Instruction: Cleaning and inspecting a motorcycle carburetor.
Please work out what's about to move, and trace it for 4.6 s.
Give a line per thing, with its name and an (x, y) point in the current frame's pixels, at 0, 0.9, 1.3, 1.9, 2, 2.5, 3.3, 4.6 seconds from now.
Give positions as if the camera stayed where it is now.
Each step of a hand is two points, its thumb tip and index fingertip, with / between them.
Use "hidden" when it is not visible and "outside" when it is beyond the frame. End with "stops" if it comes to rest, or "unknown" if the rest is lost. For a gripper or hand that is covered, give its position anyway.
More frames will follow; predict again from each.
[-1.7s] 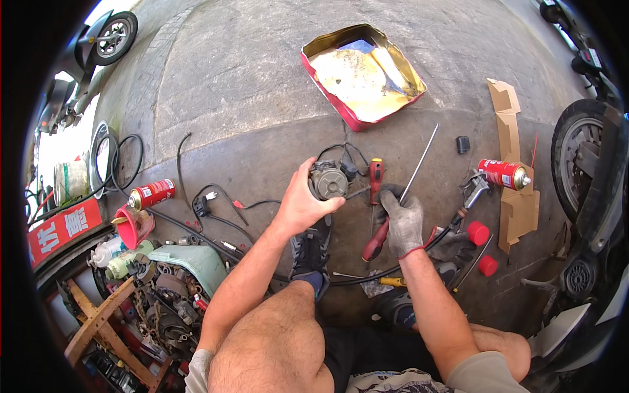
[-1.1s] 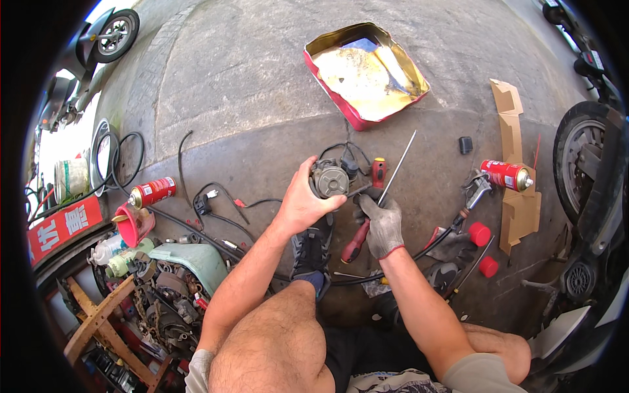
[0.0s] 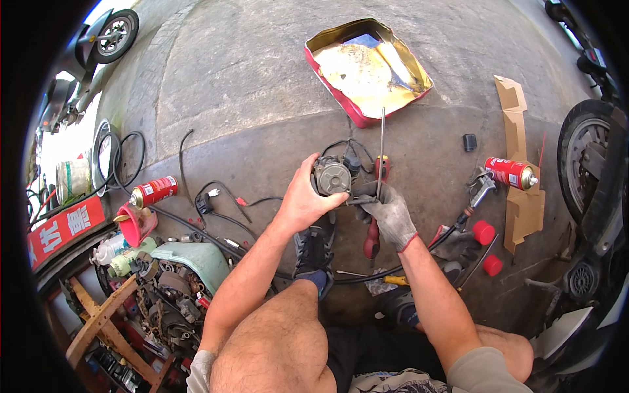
long red-handled screwdriver: (378, 193) (374, 201) (372, 201) (362, 210) (363, 211) (362, 214) (373, 206) (377, 195)
right hand: (358, 198)/(356, 193) (357, 208)/(352, 198) (354, 207)/(349, 199) (357, 202)/(344, 202) (356, 203)/(343, 203) (353, 207)/(340, 204) (353, 200)/(353, 194) (358, 194)/(363, 191)

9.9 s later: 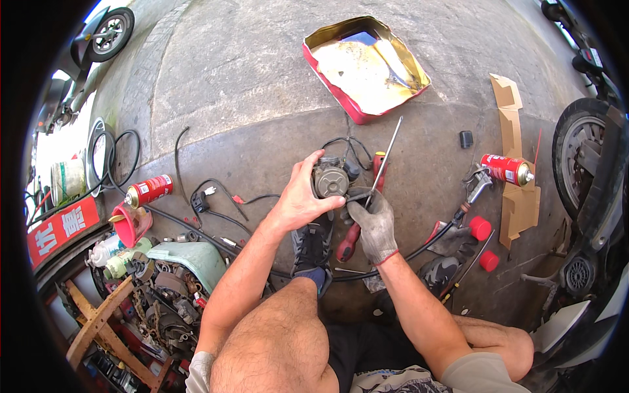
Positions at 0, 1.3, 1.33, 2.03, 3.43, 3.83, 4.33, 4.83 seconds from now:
long red-handled screwdriver: (371, 197) (371, 194) (371, 194) (389, 206) (446, 220) (440, 211) (431, 206) (408, 240)
right hand: (350, 200)/(350, 193) (352, 198)/(354, 188) (352, 198)/(355, 188) (376, 208)/(373, 195) (496, 256)/(502, 224) (488, 248)/(494, 209) (484, 239)/(482, 203) (448, 308)/(433, 293)

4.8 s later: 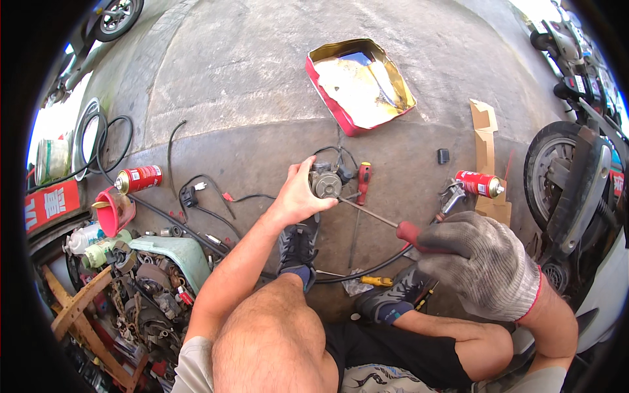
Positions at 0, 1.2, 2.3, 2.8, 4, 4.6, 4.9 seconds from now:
long red-handled screwdriver: (400, 228) (411, 206) (412, 200) (412, 201) (411, 200) (410, 205) (411, 206)
right hand: (436, 285)/(422, 272) (460, 245)/(458, 201) (455, 238)/(446, 191) (459, 237)/(448, 192) (461, 234)/(450, 189) (452, 243)/(449, 203) (453, 242)/(451, 202)

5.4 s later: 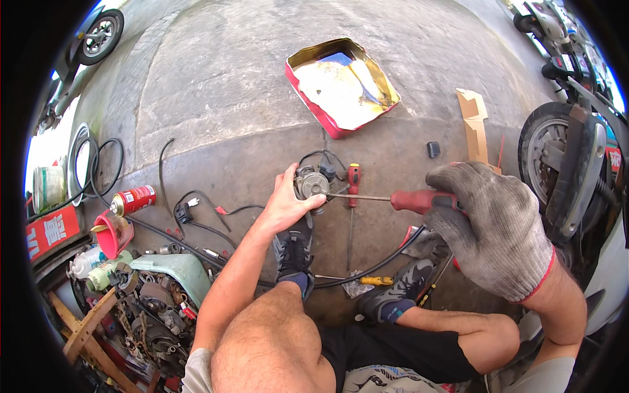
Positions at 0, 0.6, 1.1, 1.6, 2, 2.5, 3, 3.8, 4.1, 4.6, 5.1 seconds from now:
metal carburetor with hose and wire: (313, 184) (314, 183) (314, 183) (314, 182) (312, 181) (322, 173) stops
left hand: (322, 200)/(294, 164) (321, 198)/(295, 163) (320, 199)/(294, 162) (320, 199)/(314, 170) (316, 202)/(318, 182) (327, 200)/(329, 177) stops
right hand: (444, 218)/(442, 182) (436, 249)/(426, 211) (440, 234)/(429, 191) (448, 224)/(442, 179) (446, 217)/(444, 177) (436, 254)/(407, 218) (445, 242)/(407, 208) (461, 229)/(442, 194) (456, 231)/(441, 190) (455, 224)/(439, 187) (453, 223)/(445, 184)

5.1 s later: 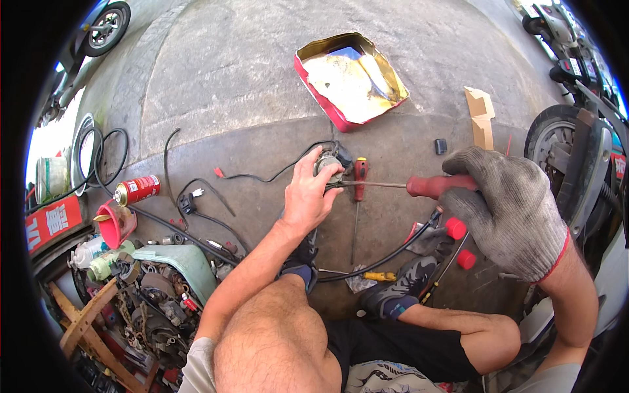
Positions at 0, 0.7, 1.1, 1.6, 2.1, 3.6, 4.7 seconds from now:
long red-handled screwdriver: (410, 186) (411, 186) (410, 197) (412, 200) (418, 223) (427, 233) (426, 230)
left hand: (336, 191)/(339, 169) (336, 191)/(340, 169) (330, 187)/(333, 171) (328, 175)/(293, 148) (346, 182)/(311, 150) (347, 186)/(321, 154) (343, 179)/(311, 150)
right hand: (462, 218)/(455, 178) (458, 216)/(442, 178) (455, 234)/(447, 191) (455, 238)/(447, 196) (446, 281)/(445, 223) (450, 253)/(447, 235) (446, 252)/(441, 235)

